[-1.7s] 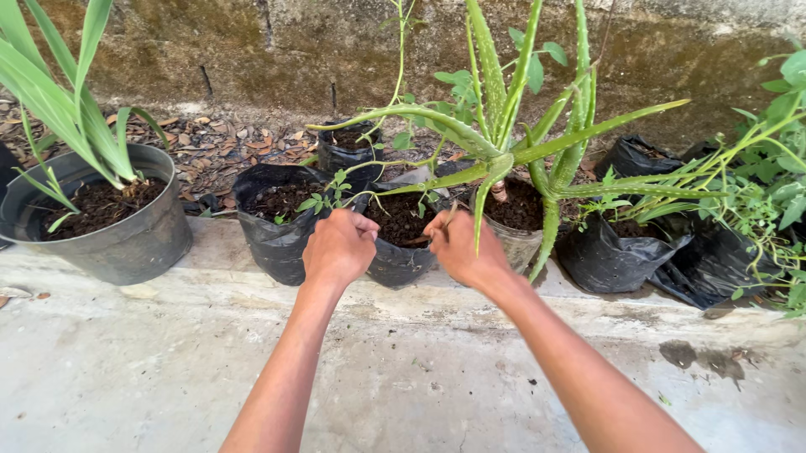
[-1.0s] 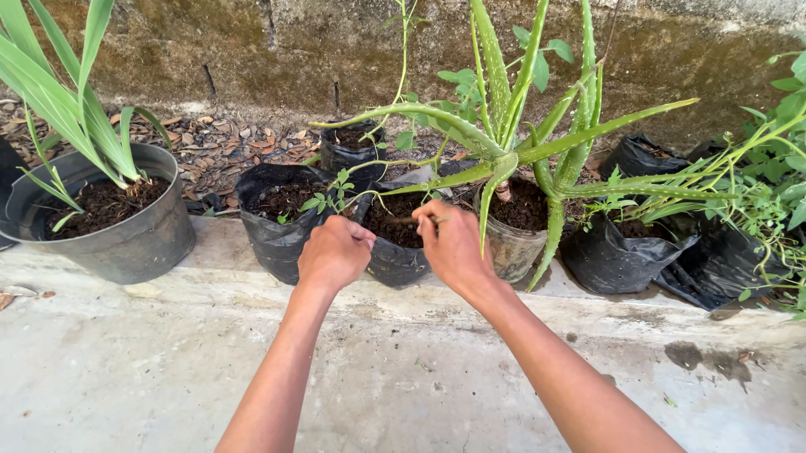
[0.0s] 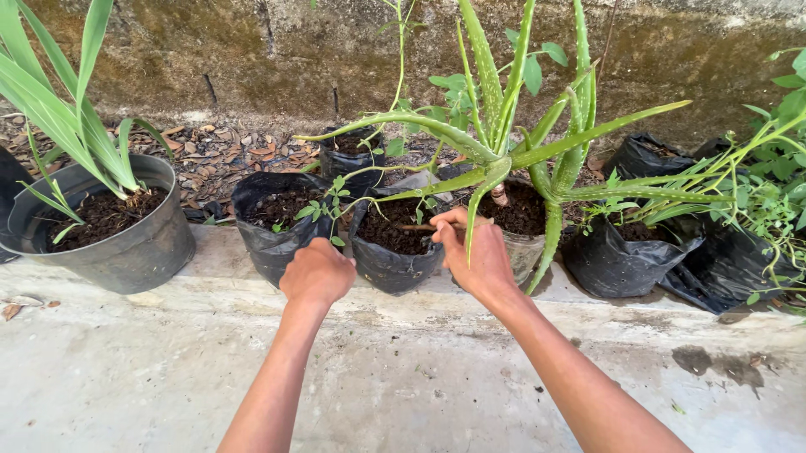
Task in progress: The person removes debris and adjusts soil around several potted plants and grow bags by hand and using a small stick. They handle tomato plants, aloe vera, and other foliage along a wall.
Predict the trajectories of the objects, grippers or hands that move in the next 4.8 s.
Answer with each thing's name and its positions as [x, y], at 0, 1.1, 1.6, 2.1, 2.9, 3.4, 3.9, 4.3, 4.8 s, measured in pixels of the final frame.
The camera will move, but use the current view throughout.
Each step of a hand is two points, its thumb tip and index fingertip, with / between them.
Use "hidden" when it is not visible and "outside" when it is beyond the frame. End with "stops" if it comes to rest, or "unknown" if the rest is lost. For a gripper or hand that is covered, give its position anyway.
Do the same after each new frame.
thin wooden stick: [431, 226] [491, 221] [554, 212] hidden hidden [537, 191] [538, 213] [539, 214] [600, 195]
left hand: [351, 260]/[333, 261] [378, 245]/[385, 244] [409, 244]/[417, 243] [420, 243]/[424, 241] [424, 249]/[429, 245] [429, 254]/[433, 253] [443, 256]/[445, 255] [449, 248]/[451, 244] [474, 240]/[475, 233]
right hand: [444, 226]/[436, 224] [480, 232]/[470, 238] [557, 223]/[546, 221] [553, 217]/[550, 213] [572, 203]/[560, 212] [564, 213]/[553, 214] [560, 216]/[554, 214] [564, 216]/[553, 212] [583, 186]/[582, 180]

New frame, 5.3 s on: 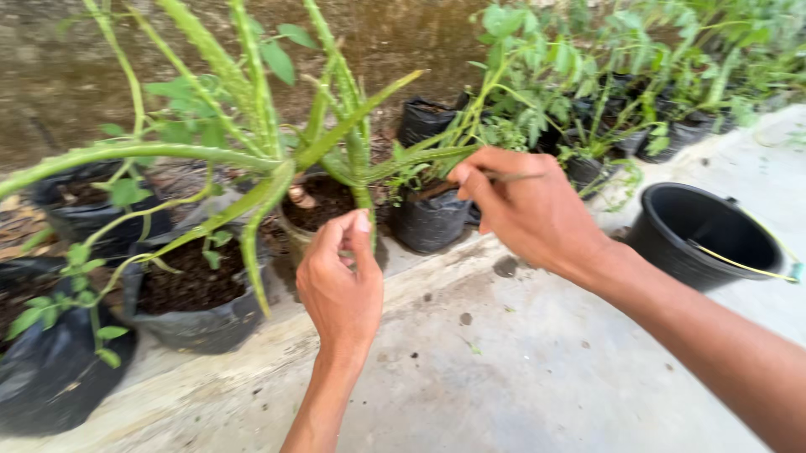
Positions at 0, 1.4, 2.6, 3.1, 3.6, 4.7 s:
thin wooden stick: [485, 177] [395, 292] hidden hidden hidden hidden
black grow bag with small aloe plant: [455, 205] [455, 205] [445, 210] [441, 214] [438, 213] [424, 217]
left hand: [362, 218]/[364, 213] [428, 270]/[420, 264] [415, 203]/[413, 218] [411, 220]/[409, 227] [409, 219]/[407, 226] [386, 175]/[380, 173]
right hand: [466, 177]/[460, 181] [406, 270]/[394, 246] [454, 188]/[462, 213] [451, 197]/[458, 208] [465, 209]/[465, 214] [445, 170]/[451, 165]

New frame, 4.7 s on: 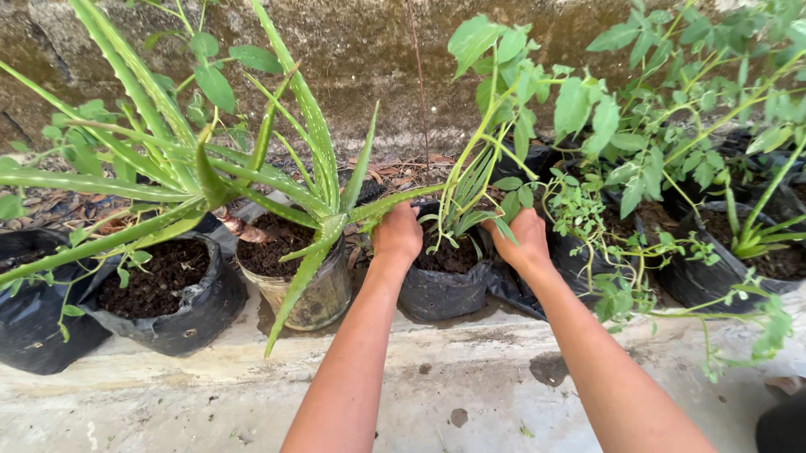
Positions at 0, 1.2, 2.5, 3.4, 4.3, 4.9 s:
left hand: [414, 212]/[412, 208] [415, 220]/[402, 228] [423, 264]/[404, 279] [399, 271]/[404, 282] [407, 279]/[407, 276] [404, 278]/[412, 286]
right hand: [485, 221]/[498, 215] [481, 218]/[469, 219] [485, 253]/[497, 255] [504, 254]/[513, 272] [473, 290]/[474, 295] [487, 285]/[484, 288]

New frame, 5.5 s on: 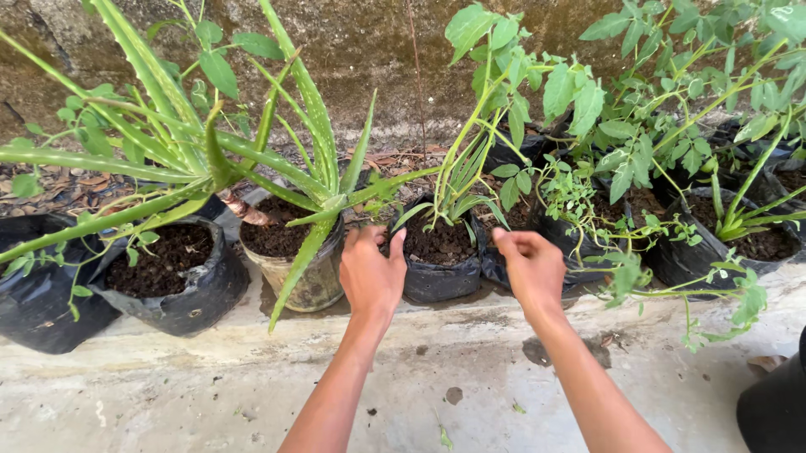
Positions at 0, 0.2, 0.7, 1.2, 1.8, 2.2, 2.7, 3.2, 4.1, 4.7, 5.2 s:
left hand: [400, 234]/[383, 232] [399, 230]/[389, 228] [386, 232]/[384, 241] [373, 220]/[370, 227] [383, 216]/[376, 222] [374, 214]/[361, 230] [382, 212]/[377, 212] [381, 215]/[378, 228] [427, 274]/[423, 258] [436, 275]/[432, 258] [437, 281]/[438, 266]
right hand: [499, 234]/[506, 242] [475, 223]/[489, 232] [470, 220]/[481, 221] [482, 220]/[486, 227] [467, 205]/[463, 202] [461, 196]/[454, 196] [426, 193]/[434, 192] [432, 183]/[430, 183] [479, 215]/[489, 217] [483, 254]/[479, 241] [486, 272]/[475, 250]

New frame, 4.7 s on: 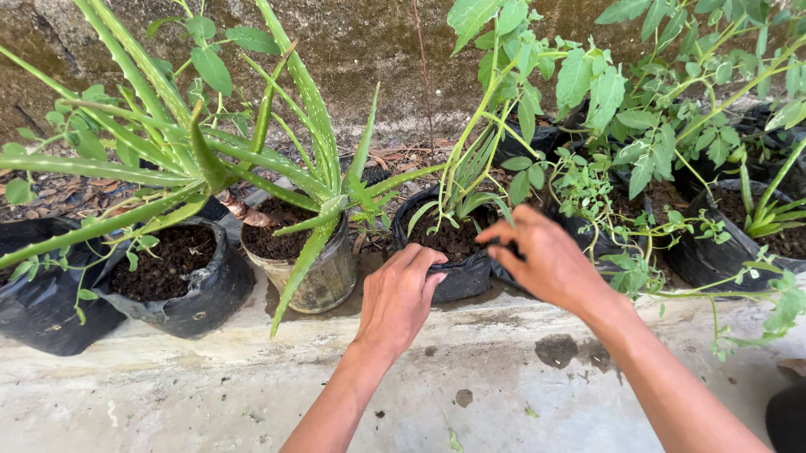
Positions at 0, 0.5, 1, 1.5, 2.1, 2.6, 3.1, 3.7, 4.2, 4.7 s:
thin wooden stick: [377, 325] [377, 325] [377, 325] [385, 311] [505, 267] [510, 252] [488, 257] [513, 229] [514, 227] [449, 248]
black grow bag with small aloe plant: [446, 254] [449, 258] [434, 268] stops
left hand: [443, 278]/[439, 261] [444, 284]/[446, 268] [346, 324]/[347, 323] [395, 361]/[399, 373] [466, 418]/[462, 405] [400, 327]/[399, 310] [401, 326]/[401, 312] [404, 326]/[404, 315] [401, 328]/[400, 315] [396, 331]/[395, 320]
right hand: [494, 256]/[489, 241] [496, 275]/[484, 251] [434, 308]/[444, 305] [414, 330]/[416, 323] [521, 267]/[526, 262] [524, 247]/[523, 249] [504, 249]/[508, 262] [522, 225]/[532, 239] [530, 228]/[537, 242] [451, 246]/[449, 240]

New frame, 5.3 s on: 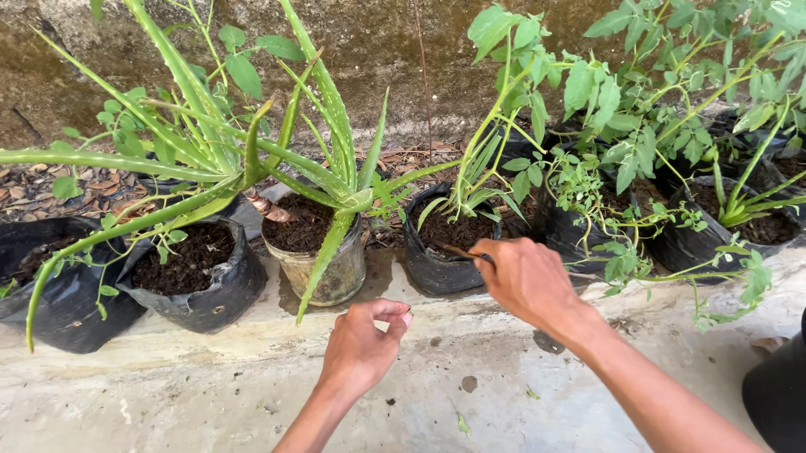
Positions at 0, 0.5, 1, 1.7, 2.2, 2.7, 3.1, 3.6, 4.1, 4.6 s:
thin wooden stick: [476, 257] [517, 233] [503, 219] [485, 247] [499, 243] [508, 231] [431, 309] [374, 294] [267, 312] [185, 334]
left hand: [406, 321]/[407, 313] [409, 320]/[411, 313] [419, 323]/[420, 316] [404, 294]/[392, 305] [432, 325]/[418, 311] [382, 338]/[382, 338] [313, 379]/[318, 377] [238, 389]/[253, 382] [170, 372]/[191, 367] [170, 351]/[186, 345]
right hand: [485, 257]/[478, 255] [524, 237]/[519, 230] [516, 220]/[513, 222] [496, 255]/[488, 241] [514, 254]/[509, 242] [517, 244]/[513, 233] [416, 284]/[386, 294] [321, 307]/[304, 289] [245, 320]/[237, 296] [159, 312]/[165, 293]

